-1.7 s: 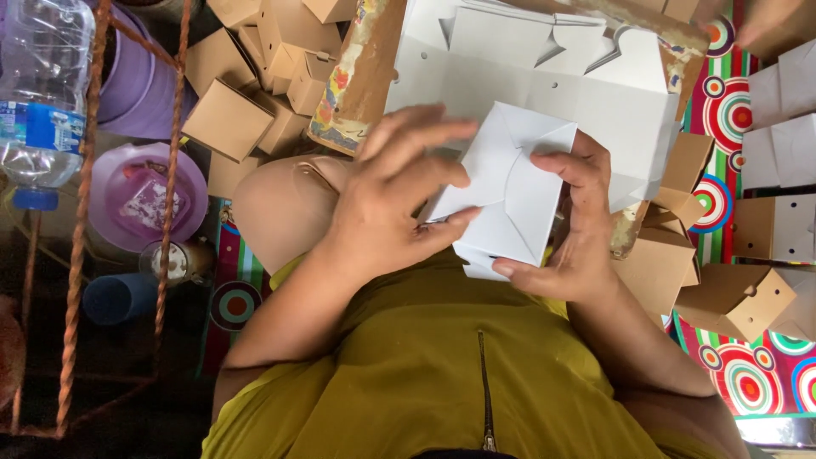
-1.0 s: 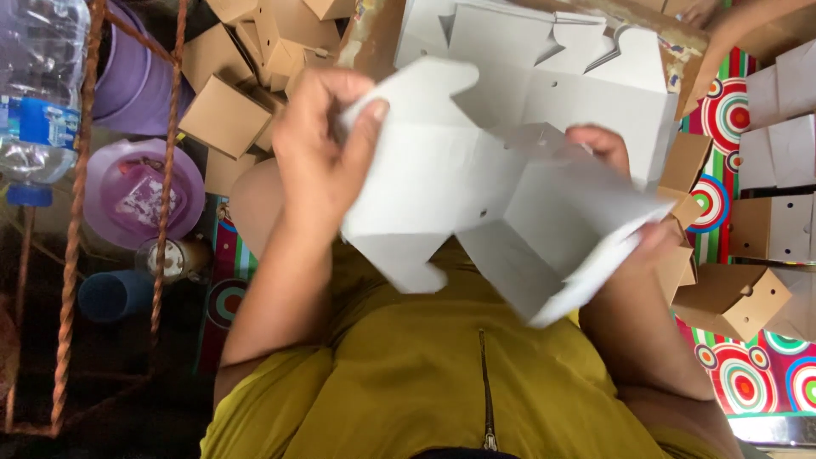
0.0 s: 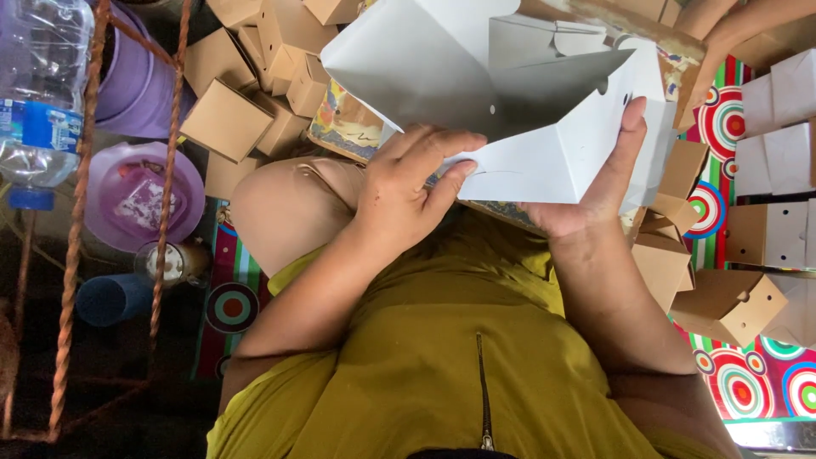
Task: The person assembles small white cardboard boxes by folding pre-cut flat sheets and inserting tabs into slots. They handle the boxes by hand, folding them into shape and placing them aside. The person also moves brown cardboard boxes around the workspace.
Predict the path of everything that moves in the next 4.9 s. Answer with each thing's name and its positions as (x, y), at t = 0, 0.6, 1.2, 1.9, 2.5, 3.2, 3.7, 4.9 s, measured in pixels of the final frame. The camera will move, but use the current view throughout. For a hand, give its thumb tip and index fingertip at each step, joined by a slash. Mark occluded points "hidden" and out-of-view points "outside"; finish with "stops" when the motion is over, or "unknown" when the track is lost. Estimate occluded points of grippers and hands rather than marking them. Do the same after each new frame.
white cardboard box: (516, 115) (509, 113) (508, 141) (497, 165) (433, 132) (454, 160) (473, 98) (454, 119)
left hand: (467, 158)/(478, 143) (466, 163)/(464, 166) (468, 137)/(465, 151) (439, 129)/(454, 133) (271, 80)/(255, 62) (266, 122)/(254, 103) (365, 135)/(264, 75) (519, 169)/(453, 41)
right hand: (638, 102)/(568, 86) (633, 98)/(556, 88) (536, 153)/(537, 129) (557, 153)/(564, 154) (558, 317)/(514, 276) (592, 183)/(537, 130) (559, 148)/(605, 82) (480, 213)/(533, 131)

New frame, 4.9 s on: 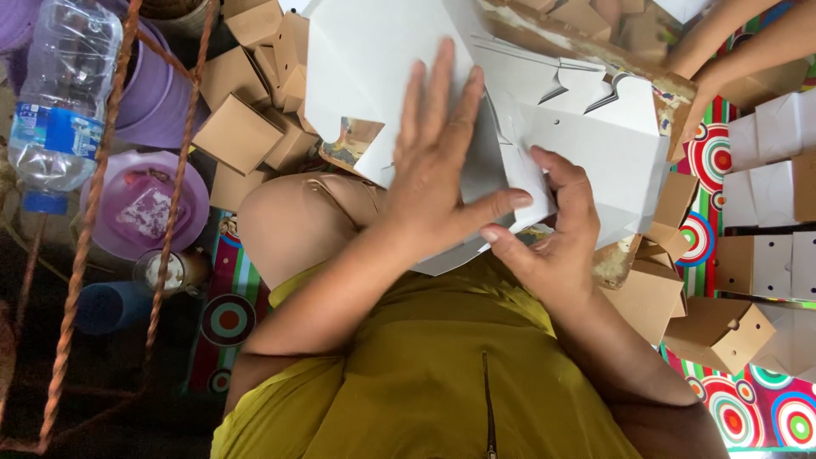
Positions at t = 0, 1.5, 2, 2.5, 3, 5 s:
white cardboard box: (465, 140) (483, 158) (503, 146) (502, 146) (552, 108) (538, 134)
left hand: (525, 190)/(470, 70) (451, 190)/(475, 155) (459, 153)/(464, 161) (421, 117)/(429, 119) (354, 146)/(372, 150) (424, 167)/(439, 122)
right hand: (488, 230)/(538, 155) (504, 175)/(502, 166) (529, 160)/(527, 170) (575, 155)/(576, 167) (687, 185)/(698, 166) (747, 188)/(748, 178)

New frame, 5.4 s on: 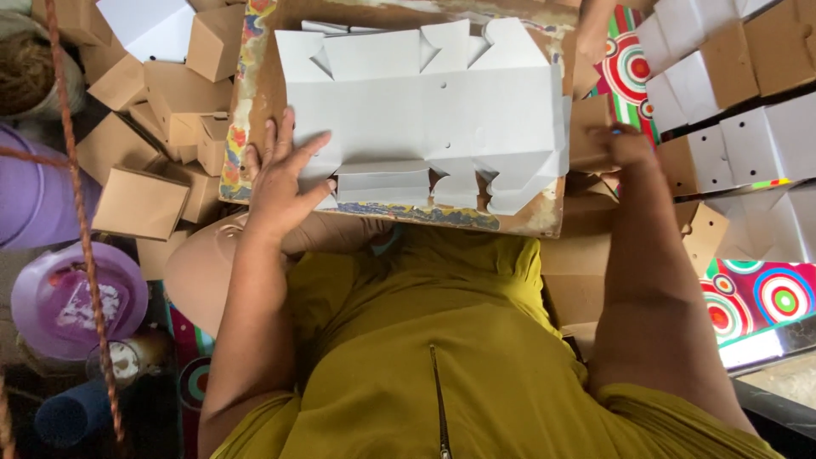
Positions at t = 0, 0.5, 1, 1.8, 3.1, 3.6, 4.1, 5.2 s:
brown cardboard box: (590, 131) (536, 174) (137, 80) (165, 72) hidden (166, 100) (166, 100) hidden
brown cardboard box: (574, 242) (574, 242) (574, 242) (593, 236) (146, 90) (161, 178) (145, 210) (145, 210)
brown cardboard box: (596, 196) (596, 196) (596, 196) hidden (591, 214) (591, 209) hidden (180, 70)
left hand: (330, 186)/(330, 138) (455, 238)/(397, 120) (139, 101)/(91, 106) (175, 130)/(133, 104) (144, 102)/(41, 86) (146, 190)/(107, 196) (391, 239)/(326, 137) (126, 21)/(98, 6)
right hand: (594, 131)/(611, 127) (593, 195)/(620, 124) (605, 243)/(618, 205) (592, 235)/(600, 193) (578, 242)/(621, 185) (572, 240)/(615, 189) unknown

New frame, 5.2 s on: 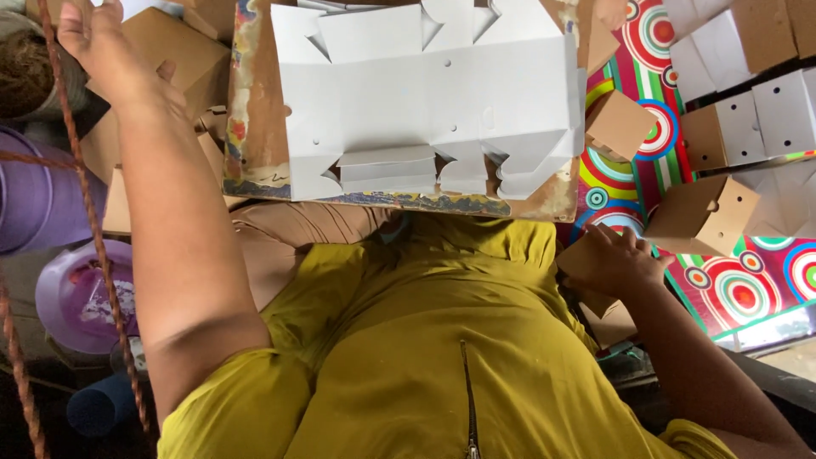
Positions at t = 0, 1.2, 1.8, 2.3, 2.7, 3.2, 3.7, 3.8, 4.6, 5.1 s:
brown cardboard box: (589, 265) (130, 83) (160, 53) stops
brown cardboard box with holes: (704, 214) (704, 214) (727, 205) (415, 208) (129, 163) (164, 161) stops
brown cardboard box: (612, 321) (612, 321) (612, 321) (612, 321) (612, 321) (598, 332) (724, 169) (690, 129) (380, 29) outside
left hand: (112, 17)/(83, 2) (68, 125)/(73, 74) (129, 33)/(31, 27) (408, 181)/(343, 97) (127, 196)/(40, 215) (159, 199)/(83, 207) (157, 215)/(78, 201) (234, 220)/(170, 177) unknown
right hand: (560, 283)/(590, 225) (700, 192)/(787, 185) (760, 201)/(779, 200) (604, 231)/(591, 155) (578, 294)/(595, 257) (569, 291)/(581, 302) (725, 225)/(745, 171) (708, 168)/(714, 137) (497, 192)/(489, 147) (568, 121)/(580, 76)

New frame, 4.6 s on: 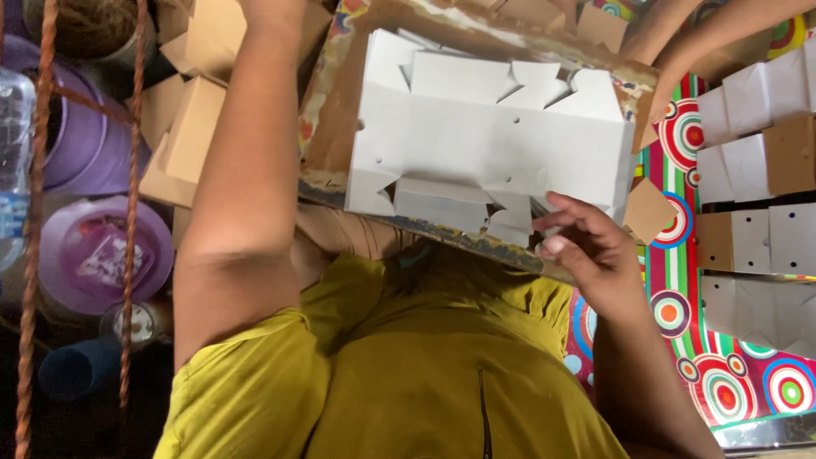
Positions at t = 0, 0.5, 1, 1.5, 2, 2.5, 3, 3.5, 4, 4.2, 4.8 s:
brown cardboard box: (460, 70) outside stops
white cardboard box with holes: hidden hidden hidden outside outside (504, 15) (515, 158) (558, 240) (575, 227) (565, 254) (560, 228)
right hand: (551, 243)/(553, 200) (620, 193)/(641, 157) (616, 17)/(620, 4) outside outside unknown

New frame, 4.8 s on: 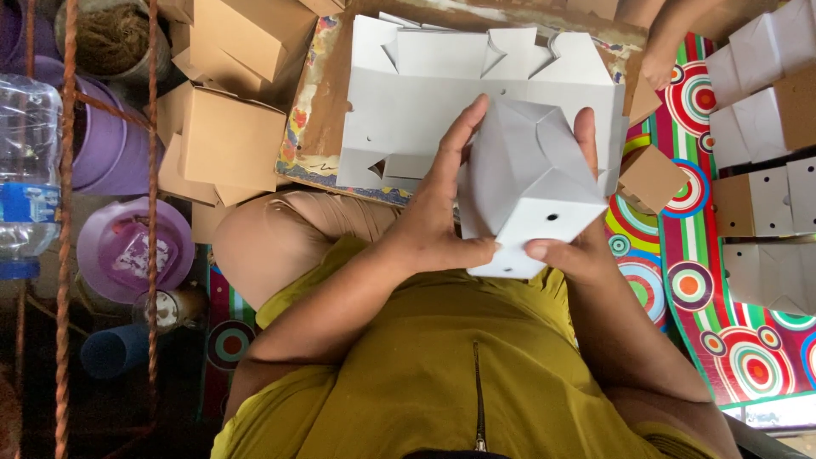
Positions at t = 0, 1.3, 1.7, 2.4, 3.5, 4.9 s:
white cardboard box with holes: (525, 189) (534, 193) (515, 186) (495, 213) (491, 220) (469, 188)
left hand: (492, 239)/(480, 107) (391, 198)/(439, 157) (401, 228)/(444, 142) (459, 184)/(470, 134) (441, 189)/(437, 171) (424, 194)/(400, 106)
right hand: (528, 244)/(590, 116) (680, 180)/(625, 117) (589, 166)/(631, 92) (606, 185)/(591, 131) (625, 158)/(606, 154) (515, 201)/(546, 78)

